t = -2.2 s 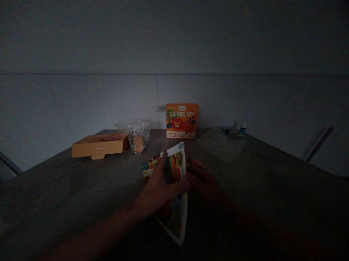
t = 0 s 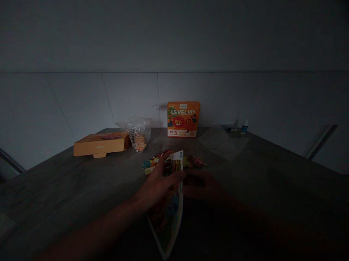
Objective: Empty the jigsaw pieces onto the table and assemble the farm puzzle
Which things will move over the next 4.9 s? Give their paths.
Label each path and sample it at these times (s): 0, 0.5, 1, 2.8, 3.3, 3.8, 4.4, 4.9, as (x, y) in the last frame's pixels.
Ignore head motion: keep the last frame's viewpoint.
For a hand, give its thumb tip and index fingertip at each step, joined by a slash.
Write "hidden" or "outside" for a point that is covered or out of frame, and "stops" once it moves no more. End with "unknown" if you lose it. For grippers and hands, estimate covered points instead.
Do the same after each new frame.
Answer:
folded puzzle picture leaflet: (169, 203) (173, 194) (173, 176) (173, 178) (187, 199) (186, 209) (186, 211) (187, 212)
left hand: (182, 170)/(176, 154) (171, 158)/(173, 152) (147, 141)/(154, 143) unknown
right hand: (183, 191)/(177, 182) (187, 178)/(179, 168) (200, 158)/(192, 167) (197, 171)/(185, 160) (184, 184)/(176, 175) (188, 179)/(181, 183) (186, 183)/(176, 192) (185, 186)/(176, 189)

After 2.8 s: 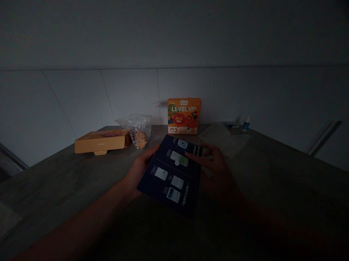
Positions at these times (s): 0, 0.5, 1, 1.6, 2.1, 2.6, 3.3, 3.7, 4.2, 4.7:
folded puzzle picture leaflet: (173, 174) (187, 194) (187, 203) (186, 206) (187, 206) (188, 206) (187, 209) (188, 209) (183, 195) (171, 190)
right hand: (197, 167)/(186, 155) (185, 180)/(177, 171) (188, 174)/(182, 178) (186, 178)/(177, 187) (186, 181)/(177, 184) (185, 180)/(175, 178) (188, 173)/(177, 176) (189, 167)/(189, 178) (189, 166)/(184, 182) (184, 177)/(185, 181)

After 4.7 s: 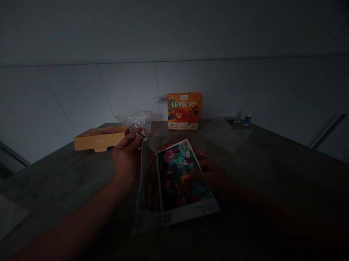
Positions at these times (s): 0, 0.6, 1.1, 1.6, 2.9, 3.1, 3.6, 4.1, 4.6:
folded puzzle picture leaflet: (172, 185) (185, 140) (183, 154) (188, 172) (180, 146) (194, 119) (182, 124) stops
left hand: (142, 138)/(141, 131) (155, 143)/(159, 139) (170, 155)/(174, 150) (173, 158)/(173, 148) (164, 145)/(162, 141) (155, 143)/(152, 140) (150, 147)/(148, 145) (150, 150)/(153, 148) (171, 174)/(171, 160)
right hand: (186, 173)/(186, 176) (209, 140)/(208, 142) unknown

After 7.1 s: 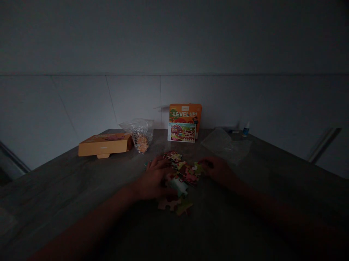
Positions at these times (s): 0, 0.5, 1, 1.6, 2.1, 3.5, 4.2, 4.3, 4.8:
light teal jigsaw piece: (179, 186) (182, 192) (180, 194) (184, 190) (180, 181) hidden hidden hidden hidden
pink and brown jigsaw piece: (169, 202) (169, 210) (168, 209) (168, 209) (168, 209) hidden hidden hidden hidden
left hand: (175, 194)/(178, 173) (177, 199)/(183, 175) (159, 173)/(166, 162) (172, 185)/(171, 172) (162, 160)/(159, 161) outside outside outside outside
right hand: (202, 164)/(198, 163) (187, 185)/(180, 169) (198, 171)/(190, 168) (184, 200)/(175, 180) (185, 196)/(175, 180) (175, 200)/(172, 195) stops

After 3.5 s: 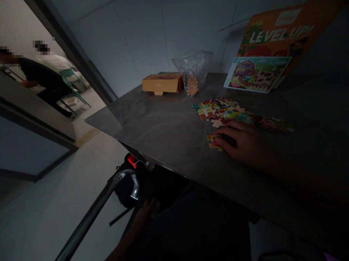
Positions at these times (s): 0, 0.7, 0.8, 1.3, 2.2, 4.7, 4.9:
small white case: hidden (152, 192) (154, 193) (161, 195) (162, 209) hidden hidden
left hand: (158, 215)/(158, 202) (153, 183)/(158, 181) (155, 184)/(159, 182) (163, 186)/(166, 189) (162, 203)/(164, 206) unknown
right hand: (217, 139)/(214, 135) (217, 138)/(215, 136) (218, 138)/(215, 135) (217, 138)/(214, 135) (218, 138)/(215, 135) (244, 128)/(233, 123) (234, 134)/(230, 126)

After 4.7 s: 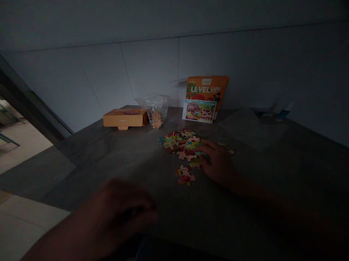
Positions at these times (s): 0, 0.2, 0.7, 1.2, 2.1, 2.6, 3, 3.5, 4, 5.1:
right hand: (202, 156)/(193, 153) (197, 162)/(192, 155) (190, 180)/(186, 170) (190, 179)/(187, 170) (198, 157)/(195, 154) (199, 155)/(196, 153) (198, 155)/(195, 153) (201, 153)/(198, 152) (205, 149)/(205, 141) (217, 145)/(217, 135)

